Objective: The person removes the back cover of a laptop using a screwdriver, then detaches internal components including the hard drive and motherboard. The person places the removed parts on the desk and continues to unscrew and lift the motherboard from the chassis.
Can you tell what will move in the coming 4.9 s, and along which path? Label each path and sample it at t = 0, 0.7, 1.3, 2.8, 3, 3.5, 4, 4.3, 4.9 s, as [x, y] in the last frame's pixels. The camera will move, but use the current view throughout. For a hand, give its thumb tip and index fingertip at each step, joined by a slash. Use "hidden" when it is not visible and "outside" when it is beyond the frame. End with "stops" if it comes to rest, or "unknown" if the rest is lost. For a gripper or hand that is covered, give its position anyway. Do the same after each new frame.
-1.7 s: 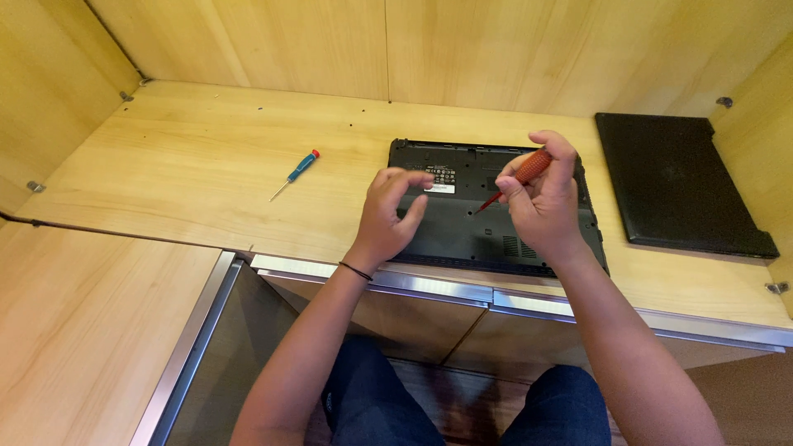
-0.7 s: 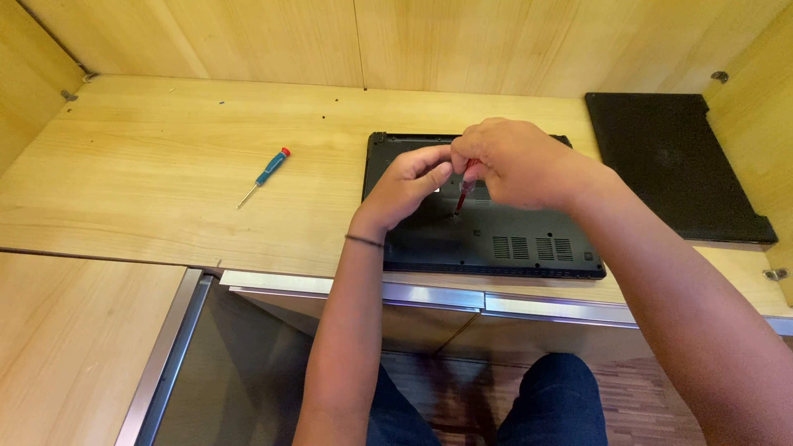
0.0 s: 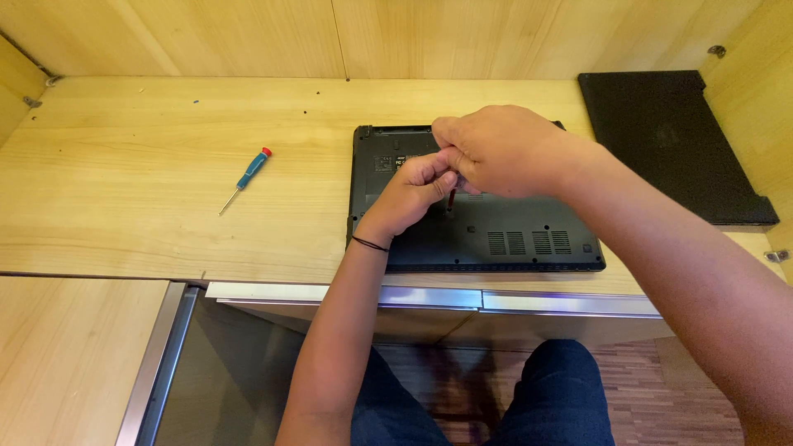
red-handled screwdriver: [455, 181] [449, 187] [460, 171] [454, 175] [458, 164] [454, 173] [468, 167] [473, 173] [476, 168]
left hand: [464, 175]/[475, 181] [451, 167]/[456, 176] [458, 171]/[470, 167] [458, 174]/[456, 183] [473, 188]/[456, 176] [472, 189]/[459, 179] [435, 151]/[451, 157] [442, 160]/[451, 163] [444, 164]/[454, 165]
right hand: [448, 151]/[462, 160] [438, 157]/[453, 141] [473, 163]/[469, 149] [468, 169]/[454, 169] [454, 174]/[464, 156] [462, 171]/[458, 155] [457, 150]/[475, 146] [466, 157]/[479, 156] [474, 150]/[481, 150]

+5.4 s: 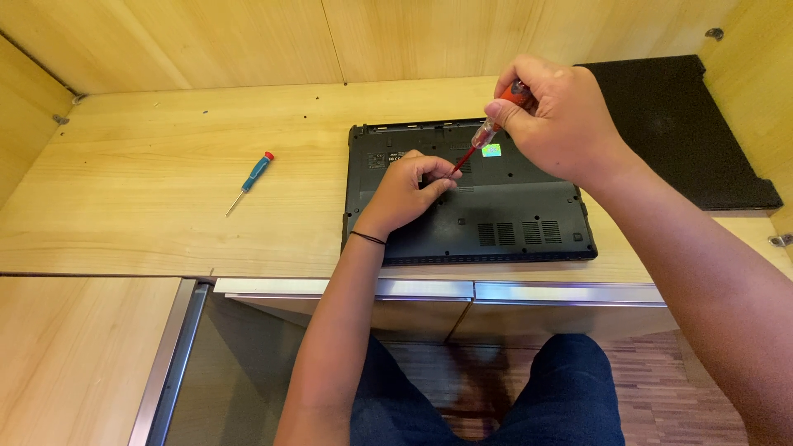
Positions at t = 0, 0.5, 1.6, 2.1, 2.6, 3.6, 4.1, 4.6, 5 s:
red-handled screwdriver: [489, 128] [633, 162] [608, 194] stops
black laptop back cover: [465, 190] [465, 190] [463, 198] [455, 188] [464, 172] [481, 147] [488, 132] [490, 143] [466, 170]
hard drive: hidden hidden hidden [396, 265] [400, 238] [401, 209] [403, 207] [495, 386] [495, 386]
green motherboard with fan: hidden hidden hidden hidden [505, 226] [505, 173] [505, 160] [522, 204] [518, 222]
left hand: [452, 184]/[460, 177] [436, 159]/[435, 155] [340, 230]/[344, 208] [358, 242]/[356, 209] [354, 194]/[355, 169] [340, 175]/[344, 144] [345, 155]/[338, 135] [363, 168]/[351, 149] [343, 207]/[339, 189]
right hand: [494, 109]/[501, 108] [640, 183]/[665, 181] [593, 208]/[588, 205] [595, 214]/[589, 212] [615, 199]/[605, 194] [645, 155]/[622, 148] [611, 161]/[623, 132] [603, 163]/[618, 145] [586, 218]/[609, 187]

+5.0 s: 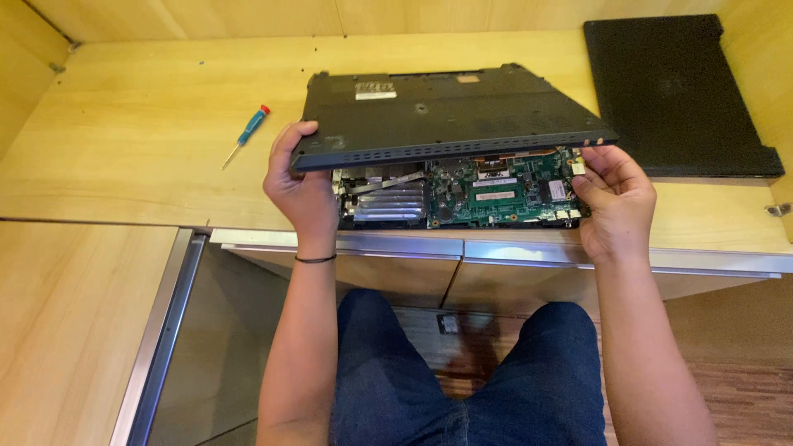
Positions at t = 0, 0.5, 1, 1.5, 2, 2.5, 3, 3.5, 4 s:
black laptop back cover: [444, 116] [393, 101] [363, 113] [394, 162] [377, 197] [159, 231] outside [45, 341] [94, 328]
green motherboard with fan: [506, 186] [507, 163] [497, 180] stops
left hand: [321, 152]/[314, 129] [251, 164]/[227, 161] [226, 187]/[194, 171] [258, 252]/[230, 241] [217, 291]/[201, 251] [32, 372]/outside outside outside/[38, 440] [117, 429]/[122, 425]
right hand: [573, 180]/[598, 149] [575, 181]/[591, 152] [573, 156]/[576, 135] [557, 198]/[549, 148] [539, 264]/[544, 190] [472, 293]/[455, 241] [497, 345]/[487, 332] [488, 335]/[482, 329] [491, 332]/[484, 326]

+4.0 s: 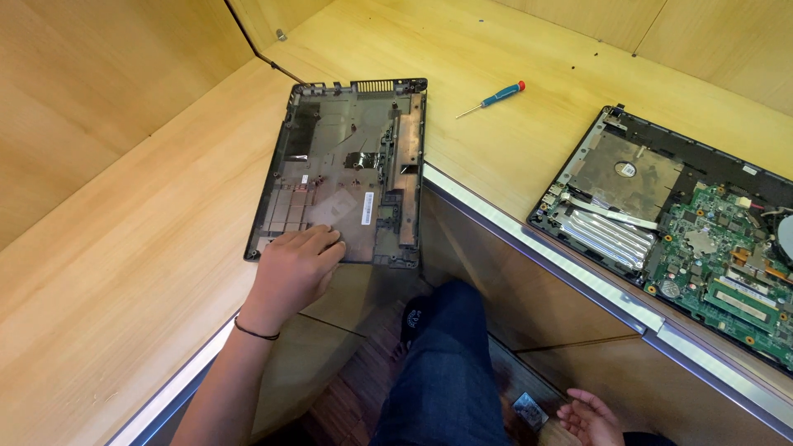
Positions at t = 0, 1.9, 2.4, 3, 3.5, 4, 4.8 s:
black laptop back cover: [343, 171] [331, 189] [360, 168] [337, 187] hidden hidden hidden
hard drive: [530, 410] [530, 410] [530, 410] [530, 410] [530, 410] [519, 408] [463, 406]
left hand: [330, 250]/[336, 251] [339, 200]/[340, 198] [328, 200]/[334, 186] [322, 257]/[320, 254] [383, 367]/[379, 370] [382, 371]/[379, 377] [384, 393]/[382, 401]
right hand: [576, 402]/[571, 392] outside outside outside outside/[514, 439] [519, 438]/[530, 414] [466, 414]/[469, 406]

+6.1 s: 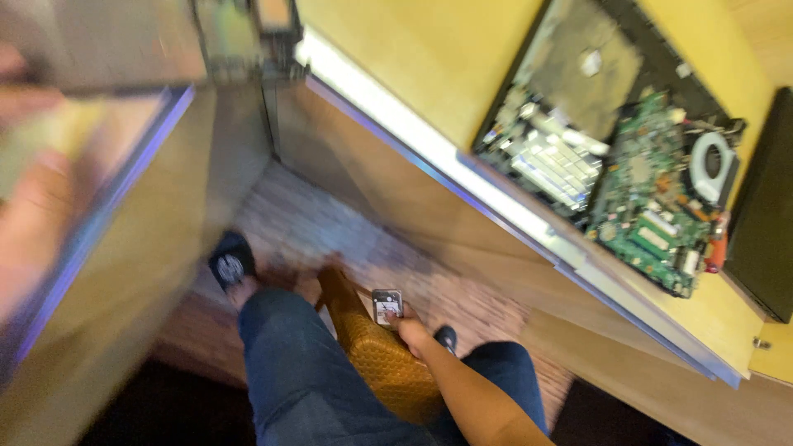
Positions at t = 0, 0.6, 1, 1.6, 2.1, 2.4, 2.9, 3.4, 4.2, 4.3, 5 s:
red-handled screwdriver: [720, 235] [720, 235] [720, 235] [720, 235] [720, 235] [720, 235] [720, 235] [720, 235] [720, 235] [720, 235] [722, 212]
hard drive: [388, 307] [405, 278] [472, 287] [770, 265] outside outside outside outside outside stops
flat ribbon cable: hidden [582, 139] [582, 139] [582, 139] [582, 139] [582, 139] [582, 139] [582, 139] [582, 139] [582, 139] [579, 156]
right hand: [385, 312]/[384, 301] [410, 285]/[410, 273] [498, 319]/[488, 291] outside outside outside outside outside [752, 196]/[755, 176] [755, 195]/[750, 176] [759, 176]/[785, 160]

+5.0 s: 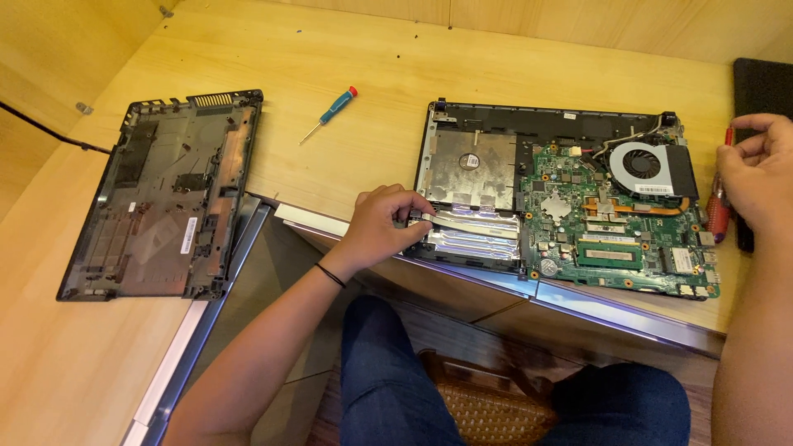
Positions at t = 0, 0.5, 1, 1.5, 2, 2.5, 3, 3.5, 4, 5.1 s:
red-handled screwdriver: [721, 192] [719, 187] [719, 190] [725, 189] [725, 196] [723, 199] [716, 214] [766, 188] [405, 254] hidden
flat ribbon cable: [471, 224] [451, 199] [387, 178] [440, 175] [403, 166] [402, 165] [442, 201] [470, 207] stops
left hand: [428, 226]/[431, 216] [424, 219]/[426, 211] [417, 220]/[423, 215] [432, 221]/[430, 215] [431, 216]/[431, 214] [430, 215]/[430, 213] [424, 225]/[429, 206] [373, 274]/[389, 245] [359, 277]/[378, 253] [337, 238]/[335, 192]
right hand: [722, 146]/[734, 122] [728, 144]/[738, 120] [722, 145]/[727, 122] [725, 145]/[724, 125] [719, 148]/[718, 129] [717, 152]/[714, 133] [702, 157]/[696, 147] [788, 136]/[773, 132] [447, 269]/[417, 251] [383, 162]/[370, 148]

